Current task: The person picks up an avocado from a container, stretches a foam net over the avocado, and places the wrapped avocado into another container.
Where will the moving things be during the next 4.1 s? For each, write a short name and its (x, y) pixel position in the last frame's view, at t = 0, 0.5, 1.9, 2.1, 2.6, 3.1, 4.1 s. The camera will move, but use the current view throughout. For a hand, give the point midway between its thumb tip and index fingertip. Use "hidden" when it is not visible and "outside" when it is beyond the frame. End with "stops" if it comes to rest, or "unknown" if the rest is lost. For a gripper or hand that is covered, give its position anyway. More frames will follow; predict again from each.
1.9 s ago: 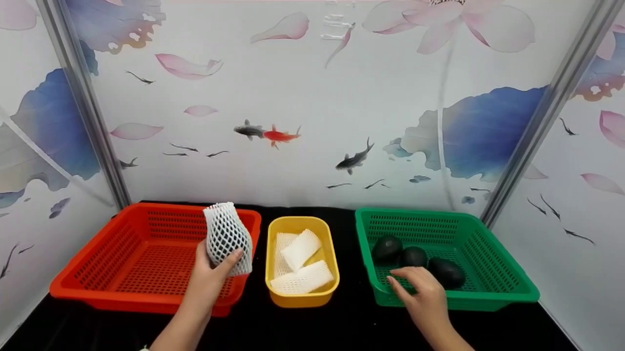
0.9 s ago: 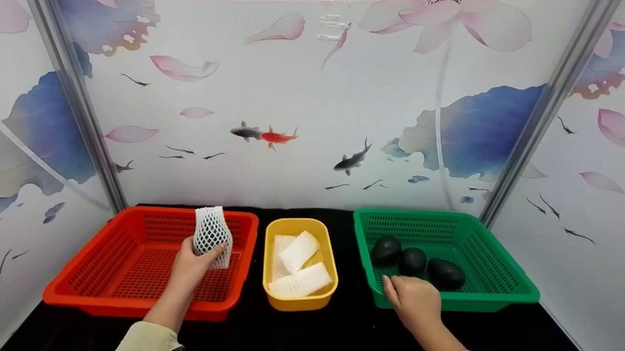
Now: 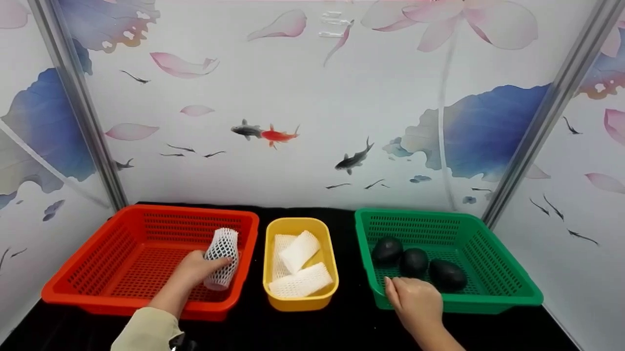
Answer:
avocado wrapped in white foam net: (222, 258) (223, 268) stops
left hand: (231, 260) (230, 266) (225, 260) (223, 260) (224, 253) (239, 250) (276, 255)
right hand: (397, 290) (397, 290) (397, 290) (397, 290) (396, 288) (398, 285) (403, 278)

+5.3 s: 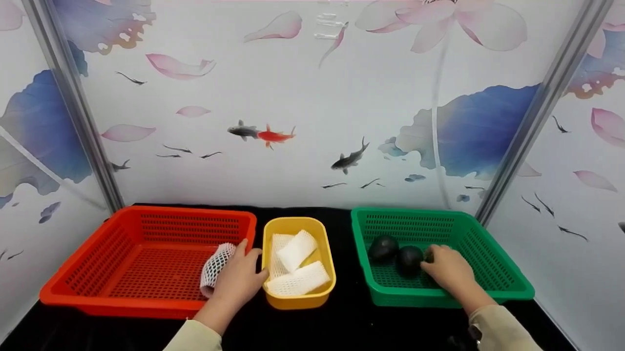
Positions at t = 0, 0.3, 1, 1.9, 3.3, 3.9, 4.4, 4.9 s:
dark avocado: (436, 265) (434, 268) (432, 269) (428, 271) (408, 259) (395, 253) (387, 245) (383, 246)
left hand: (271, 259) (271, 260) (271, 260) (271, 260) (270, 254) (271, 250) (287, 257) (301, 270)
right hand: (425, 261) (428, 259) (433, 267) (432, 268) (413, 261) (398, 253) (389, 242) (385, 244)

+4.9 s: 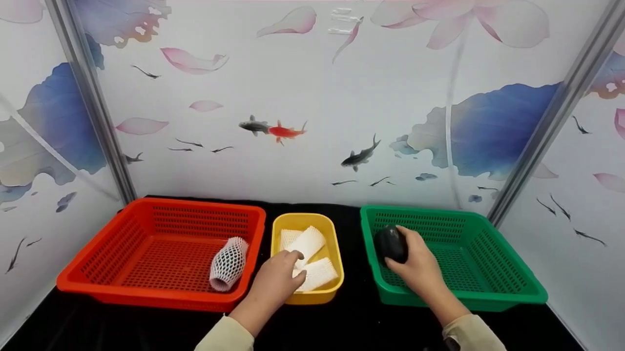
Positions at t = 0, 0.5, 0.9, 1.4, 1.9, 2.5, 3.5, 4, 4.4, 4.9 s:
dark avocado: (394, 245) (391, 247) (389, 249) (388, 251) (388, 251) (388, 250) (403, 232) (394, 232) (390, 233) (389, 235)
white foam net sleeve: (311, 276) (314, 275) (314, 273) (315, 270) (316, 271) (316, 267) (321, 255) (327, 262) (337, 275) (337, 277)
left hand: (309, 266) (314, 269) (316, 274) (316, 276) (315, 272) (315, 268) (325, 259) (335, 266) (346, 272) (346, 274)
right hand: (394, 242) (393, 246) (392, 249) (390, 251) (390, 251) (391, 251) (403, 229) (396, 229) (398, 226) (397, 233)

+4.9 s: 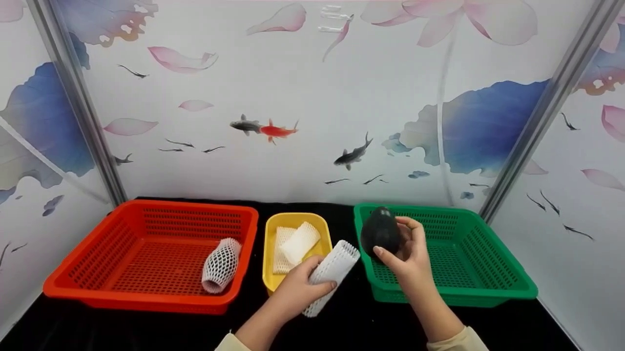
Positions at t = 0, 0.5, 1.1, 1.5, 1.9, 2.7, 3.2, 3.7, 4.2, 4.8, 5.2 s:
dark avocado: (381, 234) (377, 233) (374, 236) (374, 240) (370, 245) (356, 256) (349, 256) (343, 255) (338, 260) (334, 263) (333, 265)
white foam net sleeve: (330, 277) (326, 275) (324, 277) (326, 281) (328, 285) (324, 293) (325, 294) stops
left hand: (339, 273) (334, 271) (333, 273) (335, 277) (339, 281) (345, 278) (346, 275) (346, 270) (346, 271) (350, 265) (350, 264)
right hand: (389, 232) (387, 231) (388, 230) (391, 232) (385, 235) (368, 244) (358, 244) (355, 250) (351, 255) (346, 261) (351, 254)

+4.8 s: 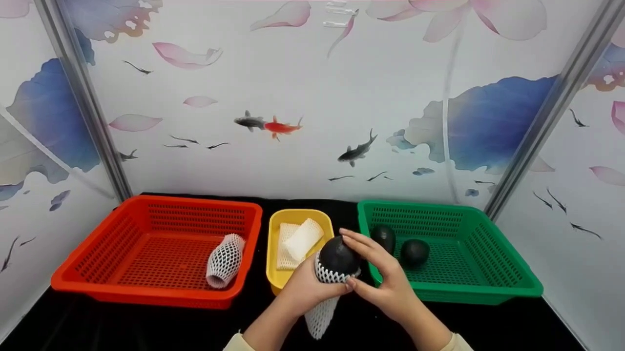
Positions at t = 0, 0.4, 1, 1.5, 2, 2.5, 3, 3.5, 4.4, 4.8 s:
dark avocado: (338, 259) (337, 261) (333, 263) (330, 263) (328, 264) (328, 266) (328, 270) (329, 278) (333, 296) (334, 303)
white foam net sleeve: (326, 293) (328, 294) (328, 295) (325, 293) (325, 293) (324, 289) (326, 291) (329, 295) (333, 301) (334, 306)
left hand: (353, 261) (354, 261) (351, 258) (347, 257) (347, 257) (344, 256) (342, 253) stops
right hand: (349, 258) (355, 250) (350, 248) (349, 253) (345, 258) (335, 272) stops

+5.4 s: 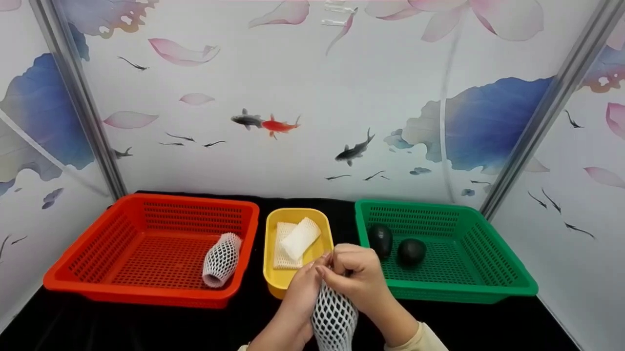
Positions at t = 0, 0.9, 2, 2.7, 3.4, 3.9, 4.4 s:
dark avocado: (334, 314) (332, 307) (305, 285) (312, 278) (314, 268) (309, 270) (284, 269)
white foam net sleeve: (334, 314) (332, 307) (303, 285) (310, 276) (313, 267) (308, 270) (284, 269)
left hand: (338, 255) (332, 253) (281, 239) (286, 240) (314, 256) (309, 259) (287, 256)
right hand: (340, 274) (335, 266) (314, 278) (314, 274) (325, 267) (318, 271) (327, 270)

